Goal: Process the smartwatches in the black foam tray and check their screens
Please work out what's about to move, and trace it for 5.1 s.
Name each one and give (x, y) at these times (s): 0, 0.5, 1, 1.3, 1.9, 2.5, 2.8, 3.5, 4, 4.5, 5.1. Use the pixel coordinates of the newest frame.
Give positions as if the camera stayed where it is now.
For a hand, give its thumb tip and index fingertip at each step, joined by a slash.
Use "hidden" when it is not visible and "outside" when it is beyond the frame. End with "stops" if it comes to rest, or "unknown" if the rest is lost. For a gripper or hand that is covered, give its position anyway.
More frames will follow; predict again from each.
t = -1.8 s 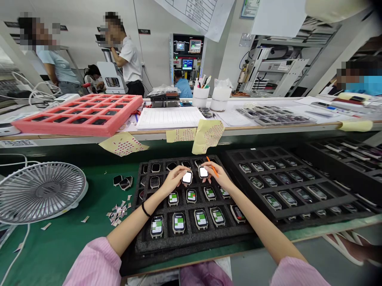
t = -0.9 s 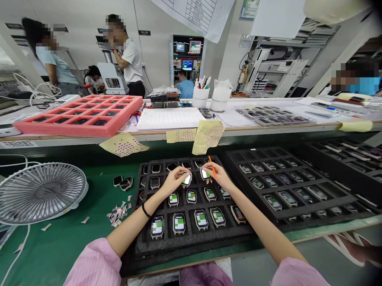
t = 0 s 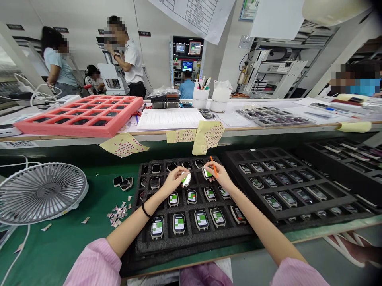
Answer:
orange stick tool: (214, 166) (213, 167) (213, 166) (212, 169) (212, 167) (213, 166) (213, 165) (200, 175) (204, 179) (203, 180) (215, 171)
silver smartwatch body: (207, 172) (205, 169) (202, 168) (203, 169) (203, 170) (203, 169) (203, 168) (194, 179) stops
left hand: (190, 172)/(189, 173) (192, 177)/(190, 168) (190, 174)/(190, 167) (193, 178)/(189, 168) (188, 172)/(190, 169) (193, 182)/(191, 165) (190, 176)/(191, 163) (191, 184)/(196, 172) (194, 188)/(197, 174) (192, 188)/(196, 175) (192, 187)/(195, 172)
right hand: (204, 168)/(205, 168) (202, 174)/(204, 165) (205, 169)/(202, 163) (205, 169)/(202, 163) (204, 169)/(202, 164) (204, 167)/(201, 163) (204, 167)/(202, 163) (192, 180)/(188, 169) (196, 184)/(190, 176) (194, 186)/(189, 177) (207, 168)/(198, 164)

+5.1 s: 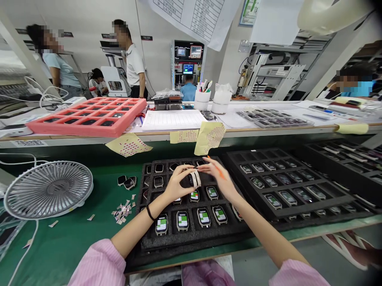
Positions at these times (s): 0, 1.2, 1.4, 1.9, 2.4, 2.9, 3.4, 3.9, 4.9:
orange stick tool: (217, 169) (225, 185) (223, 185) (218, 177) (215, 180) (218, 179) (205, 169) (201, 179) (205, 180)
silver smartwatch body: (193, 180) (193, 180) (192, 181) (194, 180) (196, 185) (189, 184) (176, 175) (174, 180) (174, 180)
silver smartwatch body: (198, 179) (197, 179) (197, 179) (199, 179) (200, 183) (203, 182) (196, 176) (190, 176) (190, 176)
left hand: (195, 186)/(198, 171) (196, 186)/(197, 171) (195, 186)/(197, 172) (195, 186)/(198, 173) (205, 193)/(203, 173) (196, 193)/(193, 175) (181, 182)/(180, 171) (175, 191)/(175, 188) (183, 205)/(186, 192)
right hand: (210, 167)/(201, 163) (221, 174)/(205, 185) (219, 174)/(204, 185) (205, 180)/(212, 183) (201, 187)/(214, 186) (206, 179)/(217, 184) (193, 170)/(204, 175) (193, 182)/(197, 185) (196, 180)/(193, 183)

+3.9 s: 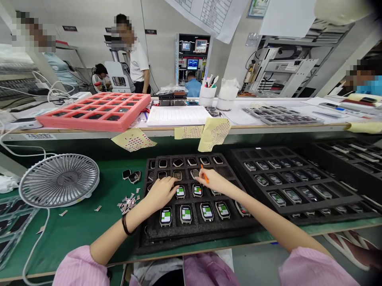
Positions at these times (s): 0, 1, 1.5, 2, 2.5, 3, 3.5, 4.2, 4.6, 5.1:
orange stick tool: (205, 175) (209, 176) stops
silver smartwatch body: (180, 191) (185, 190) (187, 182) (188, 179) (187, 177) (187, 178) (185, 177) (185, 177) (185, 179) (186, 175)
silver smartwatch body: (197, 190) (200, 183) (202, 182) (200, 181) (200, 181) (201, 181) (198, 178) stops
left hand: (178, 185)/(178, 183) (187, 199)/(189, 187) (188, 182)/(190, 174) (191, 178)/(192, 170) (189, 174)/(192, 169) (187, 173)/(192, 169) (189, 178)/(190, 168) (189, 176)/(191, 169) (185, 173)/(191, 171) (189, 179)/(189, 167)
right hand: (197, 177)/(200, 180) (200, 175)/(197, 178) (201, 182)/(199, 176) (201, 181)/(198, 175) stops

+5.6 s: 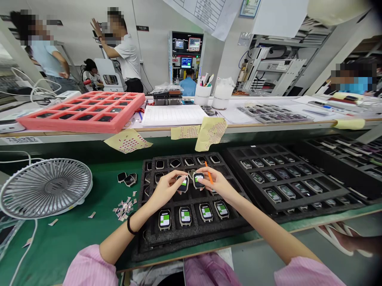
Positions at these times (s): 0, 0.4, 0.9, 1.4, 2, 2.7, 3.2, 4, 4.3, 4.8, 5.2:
left hand: (186, 177)/(189, 176) (188, 181)/(189, 172) (187, 176)/(189, 171) (185, 175)/(190, 173) (187, 179)/(188, 170) (189, 183)/(188, 169) (187, 179)/(189, 174) (188, 180)/(190, 175) (189, 185)/(190, 171) stops

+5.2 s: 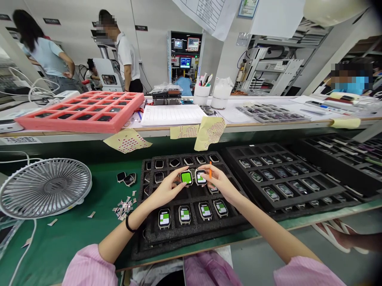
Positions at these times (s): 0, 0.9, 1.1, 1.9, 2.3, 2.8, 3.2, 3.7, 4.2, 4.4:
orange stick tool: (210, 172) (205, 174) (200, 178) (200, 181) (198, 182) (233, 185) (235, 188) (233, 193) (233, 193) (229, 190)
silver smartwatch body: (186, 178) (187, 183) (186, 184) (190, 190) (189, 191) (188, 187) stops
silver smartwatch body: (201, 178) (197, 181) (192, 182) (195, 189) (194, 190) (194, 186) stops
left hand: (187, 183)/(189, 168) (190, 190)/(193, 173) (186, 188)/(192, 176) (189, 195)/(196, 181) (188, 196)/(196, 182) (188, 195)/(193, 177) stops
right hand: (201, 174)/(199, 171) (197, 175)/(193, 172) (190, 183)/(186, 172) (195, 194)/(188, 182) (191, 196)/(184, 182) (233, 180)/(215, 186) (230, 184)/(213, 191) (230, 190)/(210, 194) (225, 189)/(207, 196) (224, 187)/(207, 195)

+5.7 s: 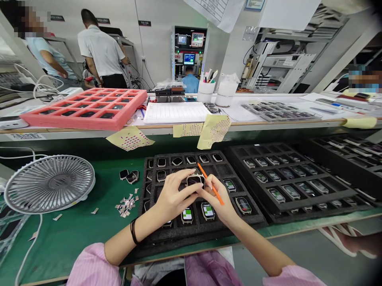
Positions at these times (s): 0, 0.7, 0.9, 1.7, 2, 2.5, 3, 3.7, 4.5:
orange stick tool: (211, 184) (226, 176) (236, 162) (237, 173) (237, 177) (241, 164) (231, 163) (219, 162) (219, 163)
silver smartwatch body: (193, 182) (189, 177) (207, 171) (209, 170) (209, 170) hidden hidden hidden hidden
silver smartwatch body: (200, 183) (212, 176) (227, 164) (225, 168) (225, 168) hidden hidden hidden hidden
silver smartwatch body: (215, 185) (215, 185) (215, 185) (215, 185) (218, 185) (218, 181) (204, 163) (198, 169) (197, 168)
silver smartwatch body: (229, 185) (229, 185) (229, 185) (229, 185) (232, 186) (231, 167) (220, 164) (211, 168) (210, 167)
left hand: (196, 191)/(201, 186) (193, 184)/(191, 171) (209, 179)/(211, 168) (223, 193)/(217, 182) (222, 197)/(220, 182) (225, 188)/(221, 177) (208, 170)/(205, 158) (200, 164)/(201, 161) (201, 166)/(201, 161)
right hand: (196, 189)/(211, 190) (218, 173)/(226, 180) (225, 163)/(234, 168) (229, 175)/(228, 177) (229, 177)/(227, 180) (232, 160)/(228, 162) (218, 163)/(216, 158) (211, 165)/(208, 163) (212, 167)/(208, 163)

